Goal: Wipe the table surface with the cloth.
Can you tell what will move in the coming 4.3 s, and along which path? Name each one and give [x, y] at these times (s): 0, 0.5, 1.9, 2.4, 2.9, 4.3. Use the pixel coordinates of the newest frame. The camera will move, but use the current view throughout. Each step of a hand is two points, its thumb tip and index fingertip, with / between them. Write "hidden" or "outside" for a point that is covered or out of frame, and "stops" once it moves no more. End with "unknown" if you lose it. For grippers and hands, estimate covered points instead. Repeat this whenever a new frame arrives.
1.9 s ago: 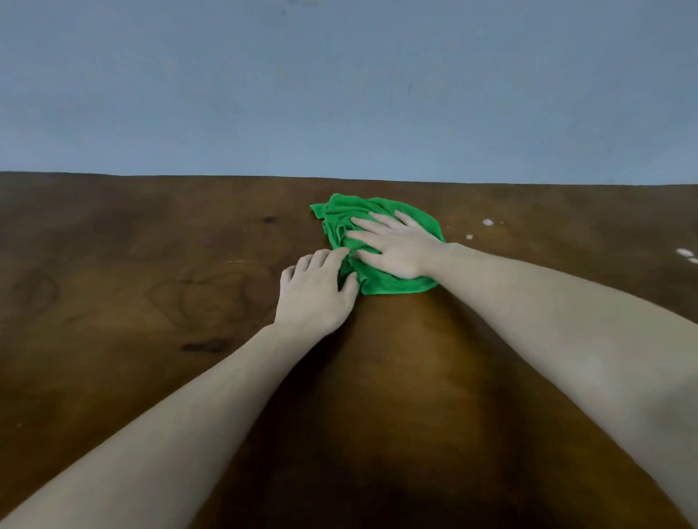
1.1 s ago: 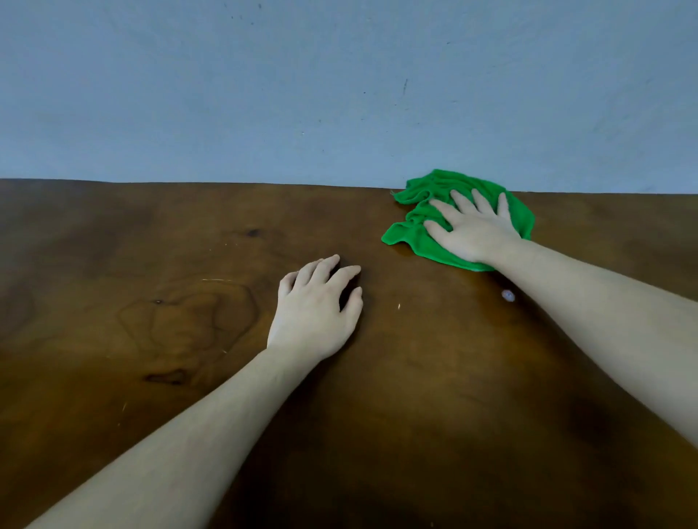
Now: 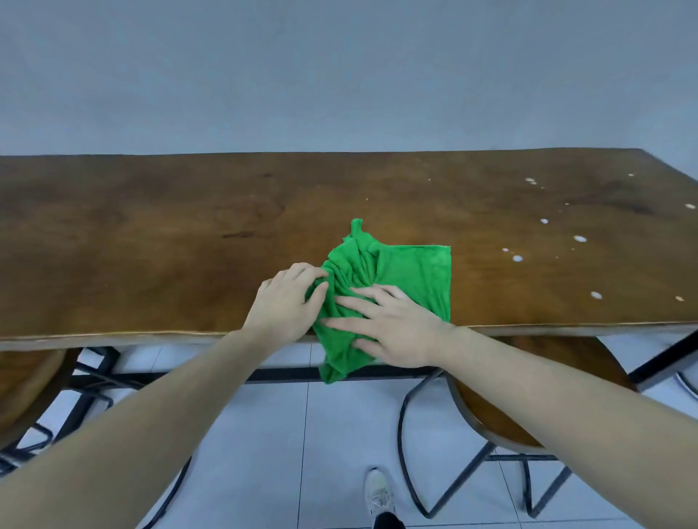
green cloth: [382, 294] [401, 313] [405, 172] [437, 165] [454, 206] [506, 256]
left hand: [321, 283]/[326, 276] [330, 293]/[336, 289] [398, 192]/[389, 183] [396, 192]/[389, 187] [406, 215]/[403, 215] [451, 238]/[443, 228]
right hand: [353, 342]/[328, 319] [387, 362]/[367, 329] [395, 163]/[383, 160] [426, 163]/[415, 160] [429, 219]/[418, 207] [488, 248]/[464, 229]

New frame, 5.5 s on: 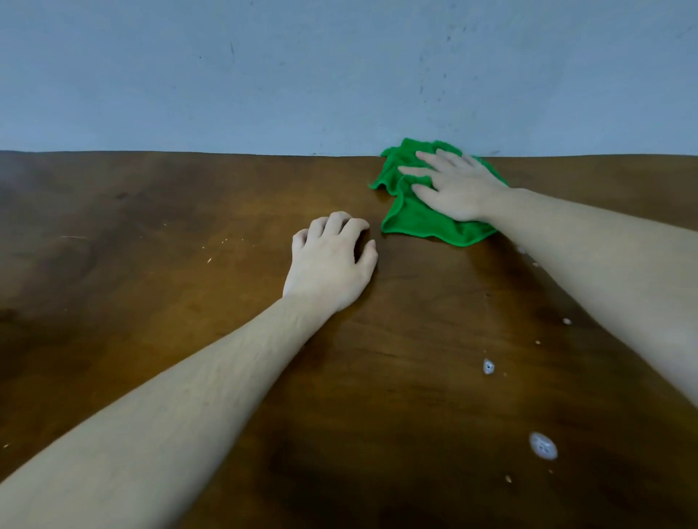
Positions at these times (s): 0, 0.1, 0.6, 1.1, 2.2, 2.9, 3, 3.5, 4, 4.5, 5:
green cloth: [438, 193] [436, 201] [401, 334] outside [522, 329] [510, 193] [513, 194] [537, 332] outside outside [626, 428]
left hand: [372, 238]/[367, 223] [373, 237]/[367, 224] [327, 380]/[337, 352] outside [464, 331]/[453, 302] [464, 269]/[457, 258] [464, 266]/[457, 257] [457, 310]/[450, 296] outside/[430, 513] outside [532, 388]/[520, 358]
right hand: [414, 185]/[402, 167] [409, 200]/[398, 181] [357, 350]/[351, 301] outside [489, 325]/[467, 268] [504, 190]/[479, 161] [482, 196]/[472, 170] [486, 347]/[456, 303] outside outside [581, 400]/[536, 342]

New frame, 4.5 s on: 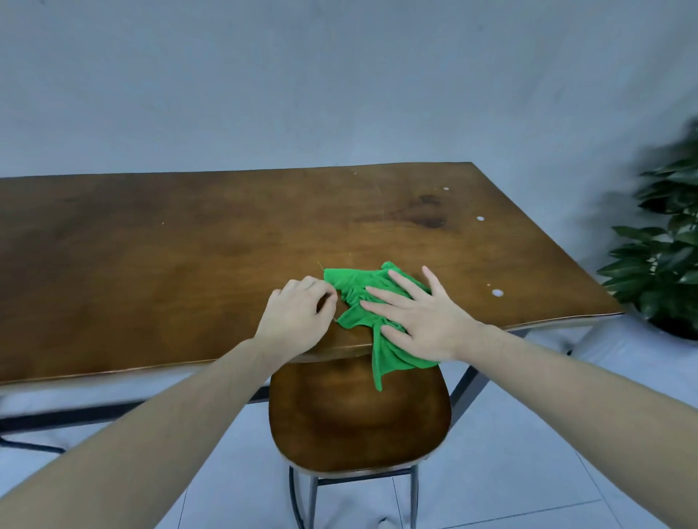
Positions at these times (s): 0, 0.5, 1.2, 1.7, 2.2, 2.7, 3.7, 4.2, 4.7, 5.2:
green cloth: [387, 316] [388, 252] [375, 186] [395, 208] [405, 229] [402, 197] [422, 210] [418, 219] [405, 184] [423, 184]
left hand: [333, 292]/[337, 294] [346, 237]/[344, 234] [360, 205]/[357, 204] [365, 199]/[356, 195] [381, 216]/[376, 217] [349, 148]/[350, 150] [371, 244]/[377, 239] [348, 209]/[346, 210] [365, 195]/[359, 193] [365, 195]/[361, 192]
right hand: [383, 321]/[362, 297] [367, 241]/[351, 227] [360, 177]/[351, 169] [377, 205]/[362, 201] [402, 209]/[389, 201] [433, 154]/[431, 152] [456, 216]/[473, 233] [364, 225]/[353, 213] [371, 176]/[368, 169] [399, 172]/[392, 168]

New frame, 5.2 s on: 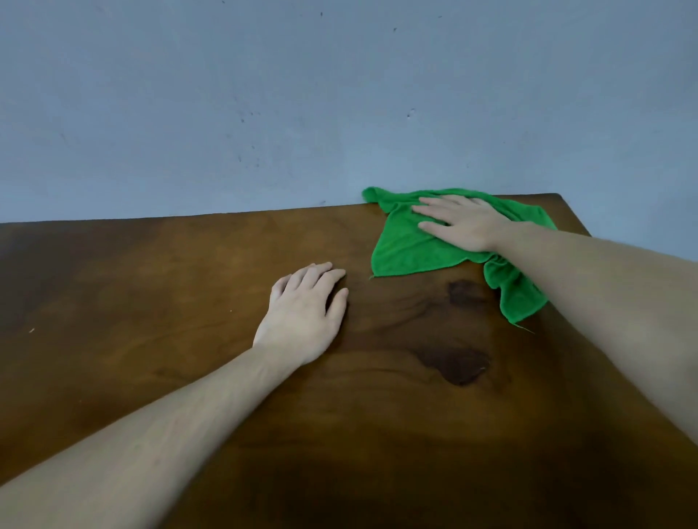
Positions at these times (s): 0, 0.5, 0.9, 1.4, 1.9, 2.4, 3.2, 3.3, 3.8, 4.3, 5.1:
green cloth: [464, 241] [456, 313] outside outside outside [508, 327] [526, 249] [542, 264] outside outside [537, 253]
left hand: [342, 286]/[344, 269] [311, 330]/[319, 318] outside outside outside/[436, 498] [453, 291]/[436, 275] [468, 289]/[445, 273] [468, 288]/[449, 274] [613, 465]/[589, 424] [652, 506]/[627, 459] [548, 287]/[535, 273]
right hand: [420, 223]/[413, 207] [361, 344]/[354, 303] outside outside outside [475, 313]/[449, 267] [517, 249]/[503, 220] [532, 272]/[517, 238] outside/[638, 460] outside/[687, 528] [524, 231]/[536, 194]

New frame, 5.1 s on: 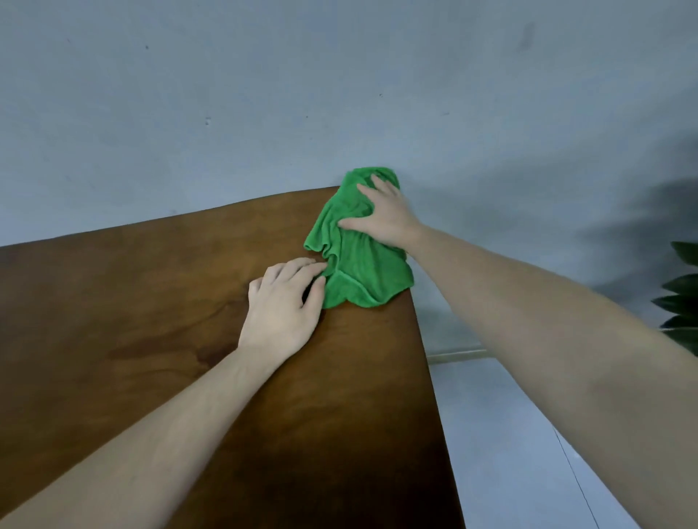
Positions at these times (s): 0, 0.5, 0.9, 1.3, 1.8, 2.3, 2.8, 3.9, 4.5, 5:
green cloth: [362, 240] [371, 249] [403, 408] outside outside outside outside outside outside outside
left hand: [320, 276]/[326, 263] [321, 282]/[328, 267] [314, 419]/[329, 382] outside outside outside outside outside outside outside
right hand: [337, 222]/[361, 183] [367, 238]/[388, 204] [406, 402]/[415, 340] outside outside outside outside outside outside outside

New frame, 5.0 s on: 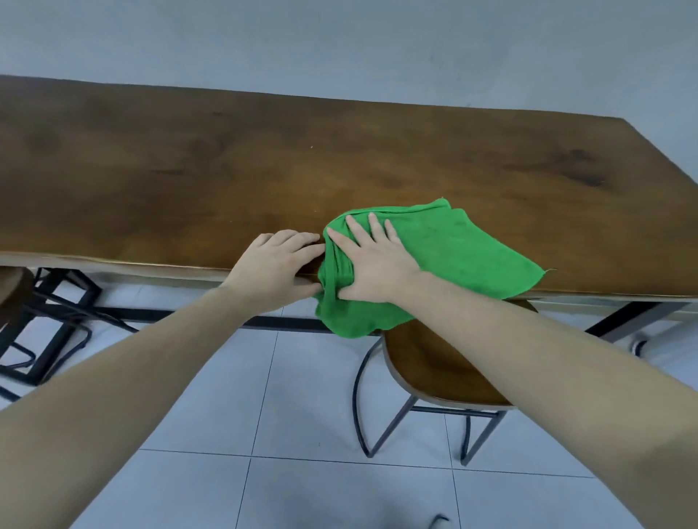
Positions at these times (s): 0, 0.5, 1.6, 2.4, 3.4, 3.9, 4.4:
green cloth: [419, 264] [421, 274] [311, 257] [284, 265] [117, 248] [55, 248] [89, 247]
left hand: [319, 287]/[320, 249] [322, 285]/[321, 241] [208, 278]/[221, 238] [144, 271]/[160, 231] outside/[15, 230] outside outside
right hand: [335, 294]/[327, 227] [382, 298]/[361, 243] [242, 287]/[232, 225] [263, 294]/[235, 235] [48, 272]/[42, 209] [44, 283]/outside [64, 275]/[50, 215]

